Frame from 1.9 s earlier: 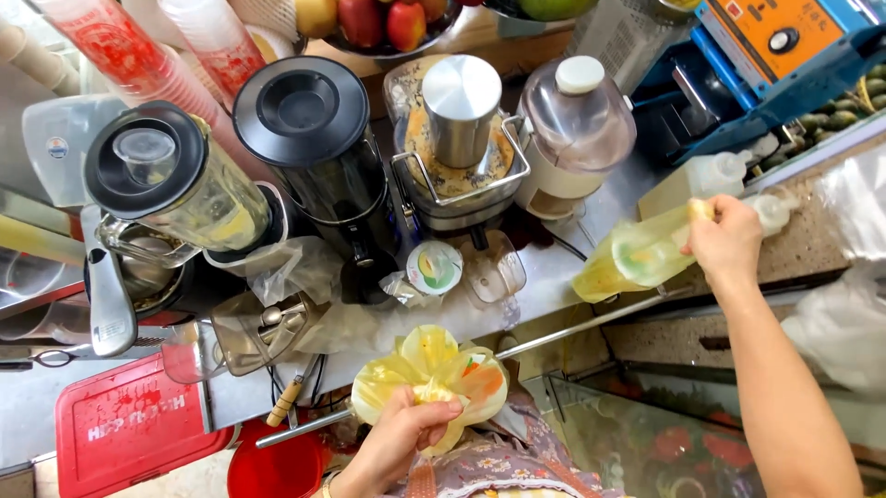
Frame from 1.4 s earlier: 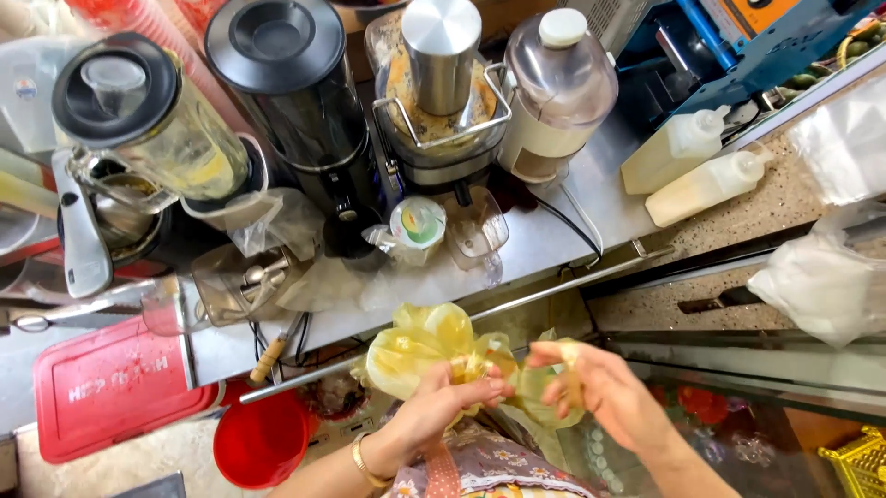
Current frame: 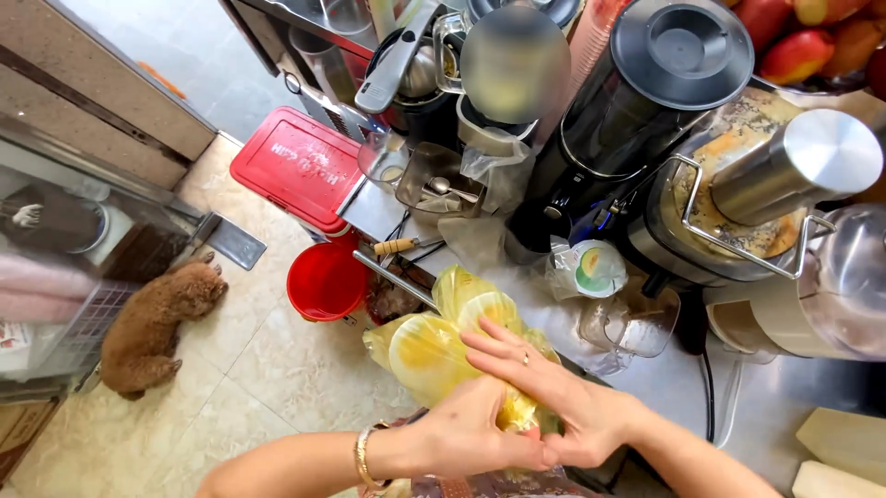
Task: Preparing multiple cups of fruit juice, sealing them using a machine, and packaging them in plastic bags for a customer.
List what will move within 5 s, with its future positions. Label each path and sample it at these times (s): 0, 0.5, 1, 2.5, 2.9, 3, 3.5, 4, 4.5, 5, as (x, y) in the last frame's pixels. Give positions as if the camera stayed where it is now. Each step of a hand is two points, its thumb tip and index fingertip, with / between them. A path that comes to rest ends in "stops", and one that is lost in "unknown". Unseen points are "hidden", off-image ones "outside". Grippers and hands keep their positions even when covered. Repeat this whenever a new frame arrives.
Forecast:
yellow plastic bag bundle with several juice cups: (450, 346) (576, 394) hidden outside outside outside outside outside outside outside
yellow plastic bag with one green-lidded juice cup: (568, 490) outside outside hidden hidden hidden hidden hidden hidden hidden
left hand: (544, 455)/(522, 438) outside unknown
right hand: (520, 436)/(478, 347) outside/(640, 476) unknown

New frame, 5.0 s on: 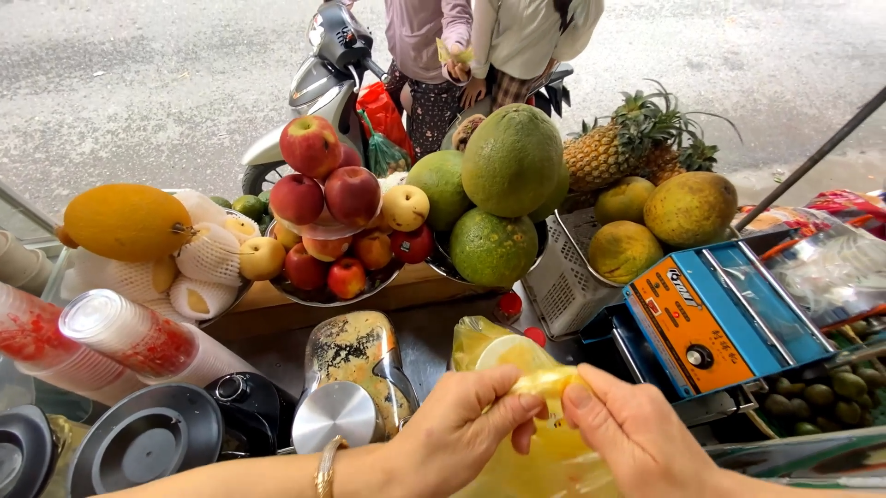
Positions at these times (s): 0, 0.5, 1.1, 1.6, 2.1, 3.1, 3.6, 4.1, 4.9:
yellow plastic bag bundle with several juice cups: (512, 387) (712, 431) (706, 245) (697, 216) (680, 209) (696, 173) hidden hidden hidden
yellow plastic bag with one green-lidded juice cup: hidden (593, 435) (617, 241) (616, 214) (604, 206) (617, 175) hidden hidden hidden
left hand: (536, 400)/(541, 417) (700, 215)/(691, 244) (707, 41)/(701, 66) (690, 32)/(688, 56) (672, 42)/(669, 65) outside/(697, 3) (550, 10)/outside outside outside
right hand: (573, 393)/(556, 402) (733, 207)/(728, 239) (731, 38)/(725, 71) (710, 28)/(708, 62) (691, 39)/(690, 69) outside unknown

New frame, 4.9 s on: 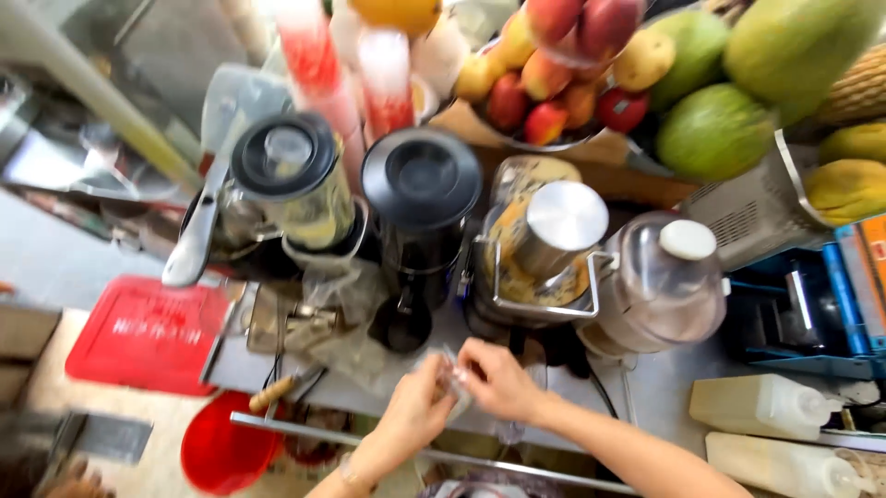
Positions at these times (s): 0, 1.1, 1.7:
sealed juice cup in a clear plastic bag: (446, 380) outside outside
left hand: (452, 393)/(449, 368) outside outside
right hand: (459, 374)/(465, 369) outside outside

